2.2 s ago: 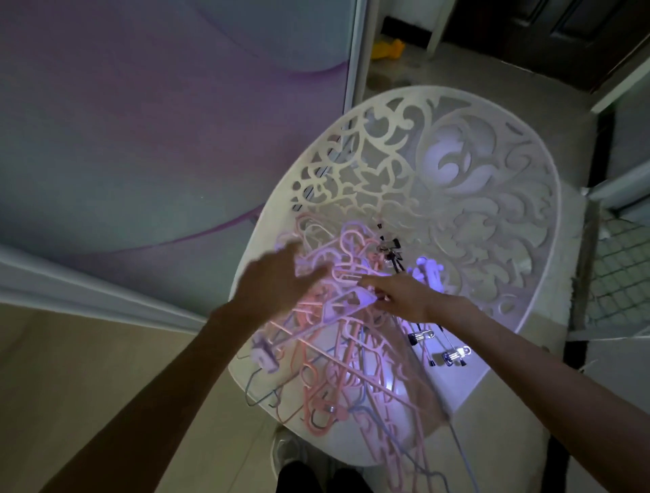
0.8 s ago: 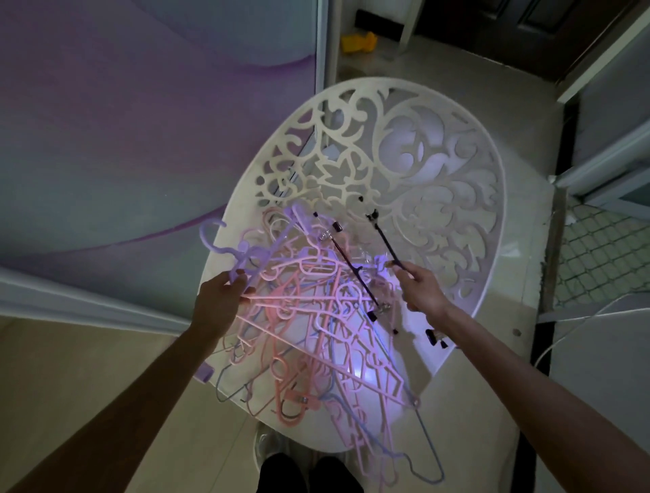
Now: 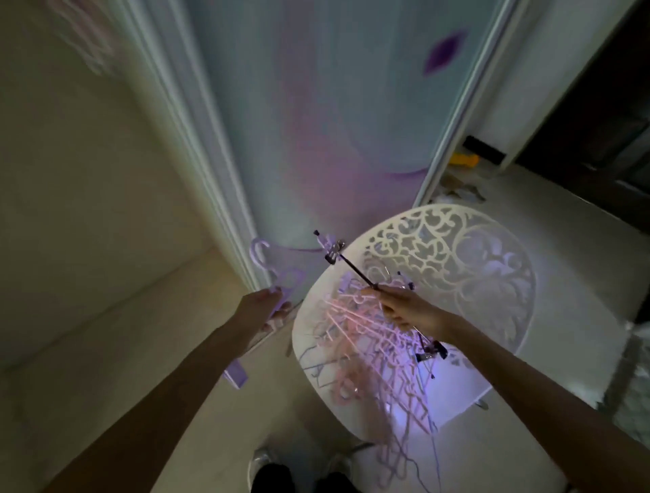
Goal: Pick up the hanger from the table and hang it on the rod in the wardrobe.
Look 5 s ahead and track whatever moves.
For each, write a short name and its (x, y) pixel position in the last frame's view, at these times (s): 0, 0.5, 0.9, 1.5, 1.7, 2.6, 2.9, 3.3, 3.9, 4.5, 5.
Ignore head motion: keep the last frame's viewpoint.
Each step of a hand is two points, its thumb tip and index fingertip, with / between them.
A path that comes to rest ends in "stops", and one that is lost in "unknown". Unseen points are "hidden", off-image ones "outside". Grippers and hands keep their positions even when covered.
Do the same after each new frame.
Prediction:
purple plastic clip hanger: (278, 297) outside outside outside outside outside outside outside outside outside outside
black metal clip hanger: (378, 291) (104, 281) outside outside outside outside outside outside outside outside outside
left hand: (281, 290)/(287, 291) outside outside outside outside outside outside outside outside outside outside
right hand: (374, 290)/(359, 290) (103, 284)/(106, 301) outside outside outside outside outside outside outside outside outside

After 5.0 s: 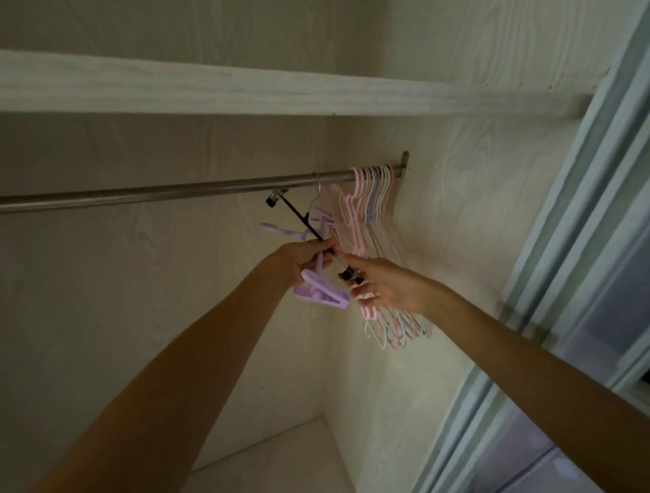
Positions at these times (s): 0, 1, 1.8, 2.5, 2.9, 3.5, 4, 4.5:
purple plastic clip hanger: (319, 256) (288, 254) (277, 264) (331, 250) (336, 232) (329, 235) (351, 235) (352, 237)
black metal clip hanger: (307, 223) (315, 218) (347, 217) (350, 224) stops
left hand: (333, 243)/(335, 247) (287, 251)/(292, 254) (285, 251)/(290, 253) (325, 233)/(314, 234) (260, 196)/(265, 160) (262, 206)/(261, 162) (266, 215)/(263, 159) (289, 288)/(304, 237)
right hand: (338, 262)/(341, 282) (326, 190)/(317, 163) (331, 186)/(332, 161) (320, 216)/(315, 230) (322, 199)/(324, 212) (314, 198)/(310, 175) (350, 194)/(339, 162) (373, 249)/(366, 237)

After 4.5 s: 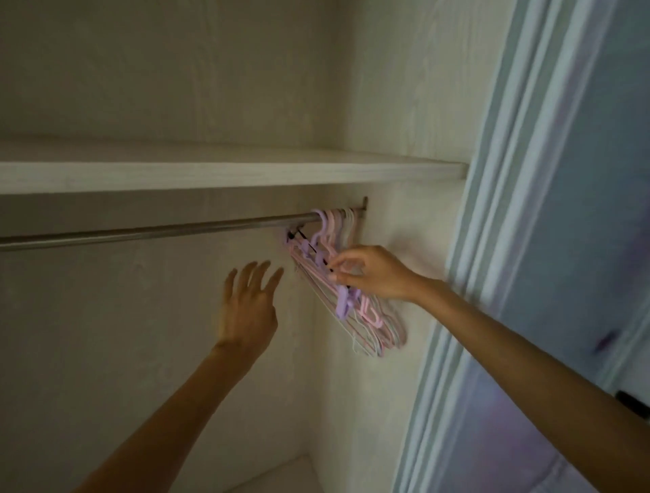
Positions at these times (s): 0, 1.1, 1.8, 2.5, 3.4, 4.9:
black metal clip hanger: hidden outside outside outside (305, 375) (291, 255)
left hand: (264, 311)/(277, 268) outside outside outside (221, 348)/(240, 349) (224, 257)/(212, 207)
right hand: (331, 277)/(327, 268) outside outside outside (306, 373)/(300, 375) (295, 213)/(297, 204)

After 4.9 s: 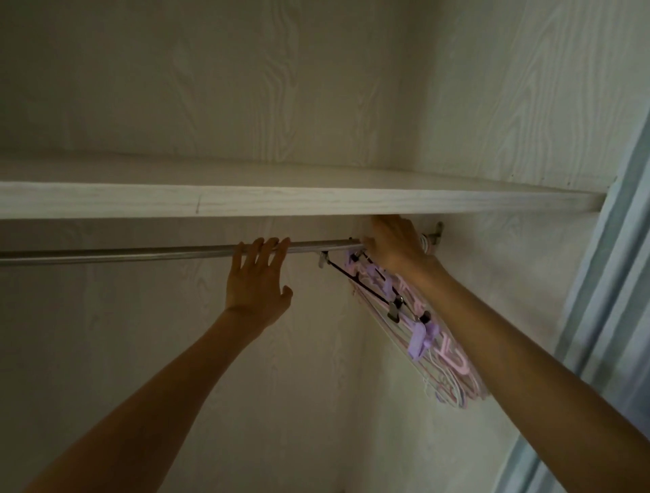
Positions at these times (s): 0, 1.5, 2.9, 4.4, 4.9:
black metal clip hanger: (356, 280) (372, 280) stops
left hand: (292, 279)/(285, 228) outside outside outside outside
right hand: (366, 237)/(367, 226) outside outside outside outside

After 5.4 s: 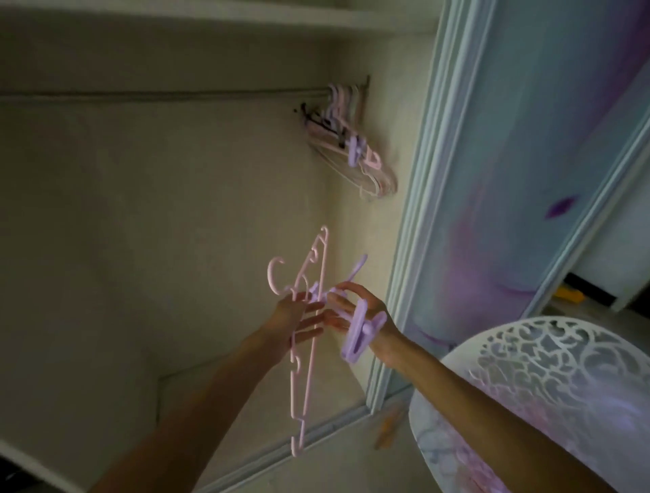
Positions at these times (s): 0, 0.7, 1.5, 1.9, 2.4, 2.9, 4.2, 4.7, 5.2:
pink plastic hanger: (305, 323) (212, 189) (221, 156) (229, 145) (234, 144) (243, 149) (291, 129) (291, 133) (315, 132)
purple plastic clip hanger: (340, 310) (296, 160) (298, 127) (296, 128) (300, 126) (312, 120) (312, 115) stops
left hand: (312, 296)/(317, 296) (215, 163)/(219, 162) (234, 137)/(235, 139) (242, 124)/(241, 126) (245, 123)/(245, 125) (250, 120)/(253, 135) (231, 111)/(229, 72) (232, 111)/(232, 71) (233, 116)/(233, 73)
right hand: (334, 300)/(332, 294) (309, 174)/(300, 140) (298, 131)/(296, 112) (298, 124)/(299, 123) (298, 95)/(299, 73) (304, 88)/(310, 66) (287, 135)/(291, 143) (289, 103)/(287, 78) (309, 106)/(308, 81)

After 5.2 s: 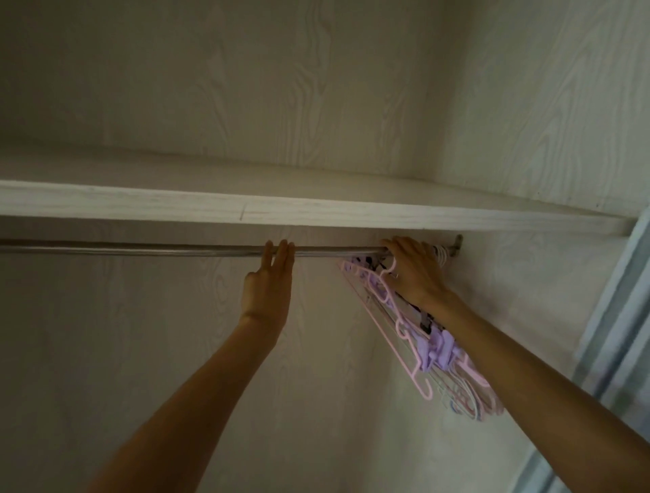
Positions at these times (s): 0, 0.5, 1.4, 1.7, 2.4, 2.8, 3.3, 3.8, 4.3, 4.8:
left hand: (280, 285)/(292, 236) (351, 369)/(346, 355) outside outside outside outside outside outside outside outside
right hand: (382, 274)/(384, 242) (432, 402)/(438, 403) outside outside outside outside outside outside outside outside

